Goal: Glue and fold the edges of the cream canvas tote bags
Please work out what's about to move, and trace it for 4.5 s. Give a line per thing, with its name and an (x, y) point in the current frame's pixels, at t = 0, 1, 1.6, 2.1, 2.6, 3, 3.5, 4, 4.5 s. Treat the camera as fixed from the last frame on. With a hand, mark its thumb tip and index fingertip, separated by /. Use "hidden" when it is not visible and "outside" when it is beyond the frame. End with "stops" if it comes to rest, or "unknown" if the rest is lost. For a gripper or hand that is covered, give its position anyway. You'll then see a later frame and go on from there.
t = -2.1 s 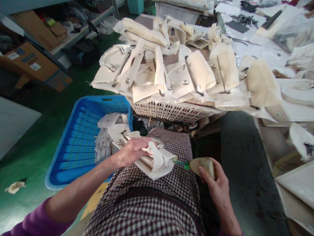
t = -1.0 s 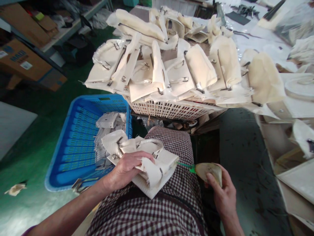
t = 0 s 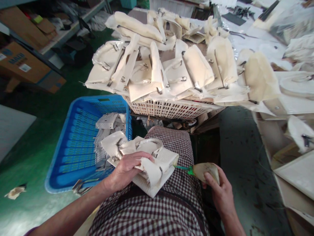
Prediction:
glue bottle with green nozzle: (205, 172) (202, 195) (202, 196) (207, 183) (202, 187) (202, 183) (203, 178) (203, 176) (207, 180)
right hand: (206, 173)/(209, 166) (202, 196)/(204, 183) (201, 196)/(205, 183) (207, 182)/(211, 177) (202, 186)/(206, 178) (202, 183)/(207, 176) (202, 180)/(210, 172) (204, 177)/(210, 170) (207, 177)/(208, 174)

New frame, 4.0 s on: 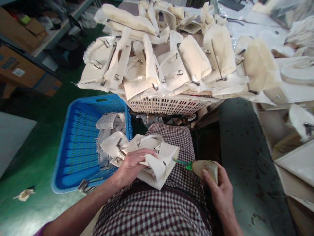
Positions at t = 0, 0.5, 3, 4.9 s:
cream canvas tote bag: (145, 158) (145, 158) (146, 175) (135, 133)
glue bottle with green nozzle: (204, 170) (207, 174) (253, 184) hidden
left hand: (151, 161)/(155, 165) (149, 161)/(155, 165) (134, 156)/(139, 156) (163, 130)/(167, 136)
right hand: (204, 171)/(210, 164) (206, 171)/(209, 168) (282, 192)/(231, 162) unknown

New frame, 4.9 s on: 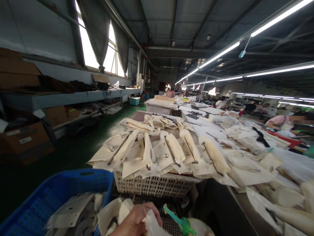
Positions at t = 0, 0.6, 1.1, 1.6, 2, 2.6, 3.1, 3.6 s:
cream canvas tote bag: (130, 220) outside outside outside outside outside outside outside

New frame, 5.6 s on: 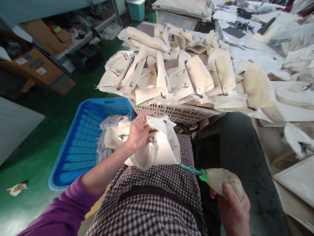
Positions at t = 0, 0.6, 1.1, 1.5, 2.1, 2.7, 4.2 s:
cream canvas tote bag: (146, 142) (124, 171) (128, 166) stops
glue bottle with green nozzle: (222, 182) (208, 181) (193, 165) (191, 171) (194, 171) (195, 170) (193, 178)
left hand: (153, 124)/(156, 121) (141, 176)/(141, 183) (143, 176)/(143, 182) (141, 178)/(142, 185) (141, 179)/(141, 186) (141, 179)/(141, 186) (132, 184)/(133, 189)
right hand: (223, 183)/(221, 174) (209, 181)/(211, 172) (192, 169)/(199, 156) (191, 174)/(195, 161) (195, 173)/(198, 160) (195, 172)/(198, 162) (193, 179)/(199, 169)

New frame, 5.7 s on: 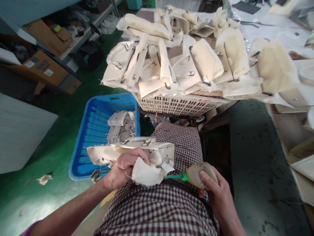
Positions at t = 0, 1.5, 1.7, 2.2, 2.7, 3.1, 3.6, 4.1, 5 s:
glue bottle with green nozzle: (201, 176) (204, 171) (202, 170) (203, 171) (205, 174) (205, 174) (201, 158) (202, 155) (202, 155)
left hand: (146, 170)/(147, 175) (149, 163)/(149, 169) (149, 162)/(148, 169) (150, 163)/(149, 170) (149, 160)/(148, 166) (149, 162)/(148, 168) (150, 164)/(148, 171) (149, 163)/(150, 170) (152, 165)/(151, 171)
right hand: (201, 173)/(199, 169) (204, 169)/(208, 165) (202, 168)/(205, 164) (202, 168)/(204, 165) (205, 176)/(210, 166) (206, 171)/(204, 167) (202, 162)/(208, 152) (201, 157)/(207, 147) (200, 155)/(207, 147)

